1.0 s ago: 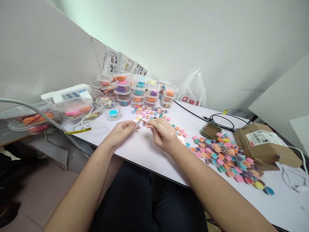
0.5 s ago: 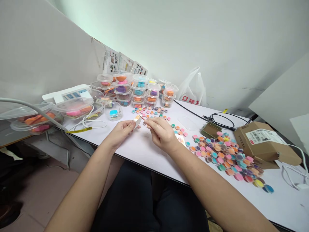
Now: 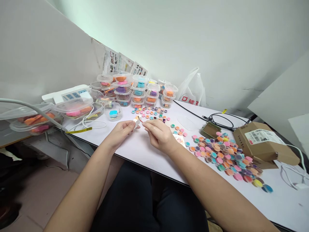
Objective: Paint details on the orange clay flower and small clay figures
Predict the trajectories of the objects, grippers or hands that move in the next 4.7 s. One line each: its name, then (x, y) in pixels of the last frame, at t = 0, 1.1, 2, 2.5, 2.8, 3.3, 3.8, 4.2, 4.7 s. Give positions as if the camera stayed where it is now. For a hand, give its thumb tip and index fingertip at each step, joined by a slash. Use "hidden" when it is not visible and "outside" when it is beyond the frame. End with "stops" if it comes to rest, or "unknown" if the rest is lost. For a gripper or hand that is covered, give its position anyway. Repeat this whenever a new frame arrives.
orange clay flower: (137, 121) (130, 120) (140, 125) stops
thin red paintbrush: (144, 124) (148, 123) (148, 120) stops
left hand: (136, 122)/(134, 132) (130, 122)/(134, 123) (140, 133)/(140, 121) stops
right hand: (149, 130)/(141, 126) (150, 122)/(149, 127) (153, 112)/(149, 119) (154, 112)/(151, 119) (152, 114)/(149, 120) (155, 113)/(152, 119) (156, 113)/(152, 119) (155, 113)/(151, 119) (154, 113)/(149, 119)

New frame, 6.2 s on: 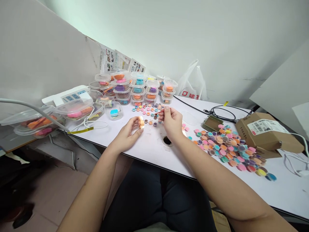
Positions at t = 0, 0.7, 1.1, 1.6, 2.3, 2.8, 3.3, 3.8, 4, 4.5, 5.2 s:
thin red paintbrush: (159, 113) (151, 120) (151, 117) (153, 118) (155, 116) (154, 117) (153, 117) (152, 118) (153, 117) (153, 118) (151, 120)
right hand: (164, 104)/(160, 113) (153, 117)/(153, 123) (158, 105)/(154, 114) (156, 106)/(155, 116) (159, 105)/(157, 115) (157, 106)/(155, 116) (156, 106)/(155, 116) (156, 106)/(155, 118) (158, 106)/(157, 118) (158, 106)/(156, 118) (153, 116)/(154, 122)

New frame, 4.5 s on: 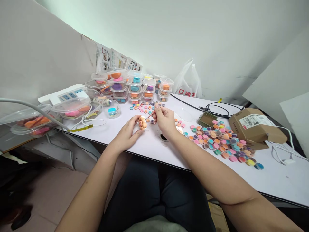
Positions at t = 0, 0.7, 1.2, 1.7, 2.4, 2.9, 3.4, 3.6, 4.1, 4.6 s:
thin red paintbrush: (150, 115) (149, 117) (151, 114) (151, 115) (150, 114) (148, 115) (154, 112) (150, 116) (149, 114) (156, 112)
right hand: (155, 104)/(153, 115) (150, 113)/(151, 120) (156, 104)/(154, 112) (156, 104)/(153, 112) (155, 106)/(152, 113) (152, 110)/(148, 115) (159, 105)/(155, 112) (154, 107)/(152, 115) (156, 105)/(152, 112) (161, 101)/(159, 110)

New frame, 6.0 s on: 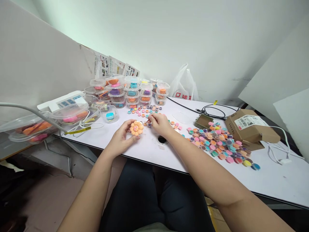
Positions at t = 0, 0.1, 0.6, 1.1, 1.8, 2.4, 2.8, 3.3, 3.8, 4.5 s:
orange clay flower: (137, 128) (135, 126) (133, 126) (144, 135) stops
thin red paintbrush: (147, 121) (146, 120) (151, 116) (154, 114) (153, 119) (148, 110) (146, 113) (150, 113) (152, 114) (151, 119)
left hand: (140, 135)/(137, 121) (138, 133)/(135, 120) (134, 132)/(135, 121) (145, 140)/(142, 128) (142, 120)/(142, 119) (140, 119)/(139, 116) (141, 120)/(140, 118) (140, 119)/(139, 117) (138, 122)/(137, 124) (145, 143)/(138, 131)
right hand: (149, 116)/(148, 122) (148, 116)/(147, 122) (152, 109)/(151, 116) (156, 106)/(154, 114) (151, 122)/(149, 117) (154, 110)/(148, 111) (148, 116)/(144, 115) (153, 108)/(150, 113) (154, 107)/(152, 114) (154, 109)/(152, 117)

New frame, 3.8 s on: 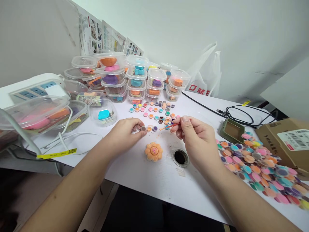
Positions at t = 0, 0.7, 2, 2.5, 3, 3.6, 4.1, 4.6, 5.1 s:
orange clay flower: (154, 151) (154, 151) (154, 151) (154, 151) (158, 148) (148, 135) (149, 136) stops
thin red paintbrush: (175, 125) (169, 130) (180, 126) (178, 127) (183, 125) (181, 132) (167, 138) stops
left hand: (146, 131)/(144, 131) (158, 167)/(146, 143) unknown
right hand: (182, 116)/(172, 124) (180, 117)/(169, 126) (192, 110)/(177, 123) (187, 111)/(177, 125) (192, 107)/(180, 122) (196, 122)/(179, 128) (180, 130)/(167, 133) (180, 132)/(168, 134) (180, 133)/(168, 135)

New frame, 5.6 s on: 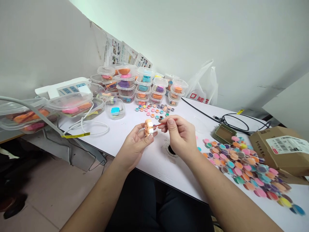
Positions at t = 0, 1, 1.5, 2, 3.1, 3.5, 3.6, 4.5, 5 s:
orange clay flower: (149, 127) (151, 129) (152, 129) (152, 129) (152, 131) (153, 132) stops
thin red paintbrush: (161, 124) (163, 124) (164, 123) (167, 125) (165, 124) (164, 125) (167, 121) (167, 123) (165, 126)
left hand: (155, 134)/(151, 124) (157, 136)/(154, 127) (158, 136)/(153, 129) (157, 135)/(155, 130) (157, 137)/(156, 129) (158, 138)/(157, 129) (158, 137)/(157, 129) (160, 140)/(157, 130) (160, 142)/(155, 130)
right hand: (168, 119)/(161, 123) (172, 117)/(165, 121) (173, 117)/(165, 121) (175, 117)/(167, 122) (175, 117)/(167, 122) (175, 117)/(167, 122) (177, 115)/(168, 121) (177, 115)/(169, 121) (174, 117)/(167, 124)

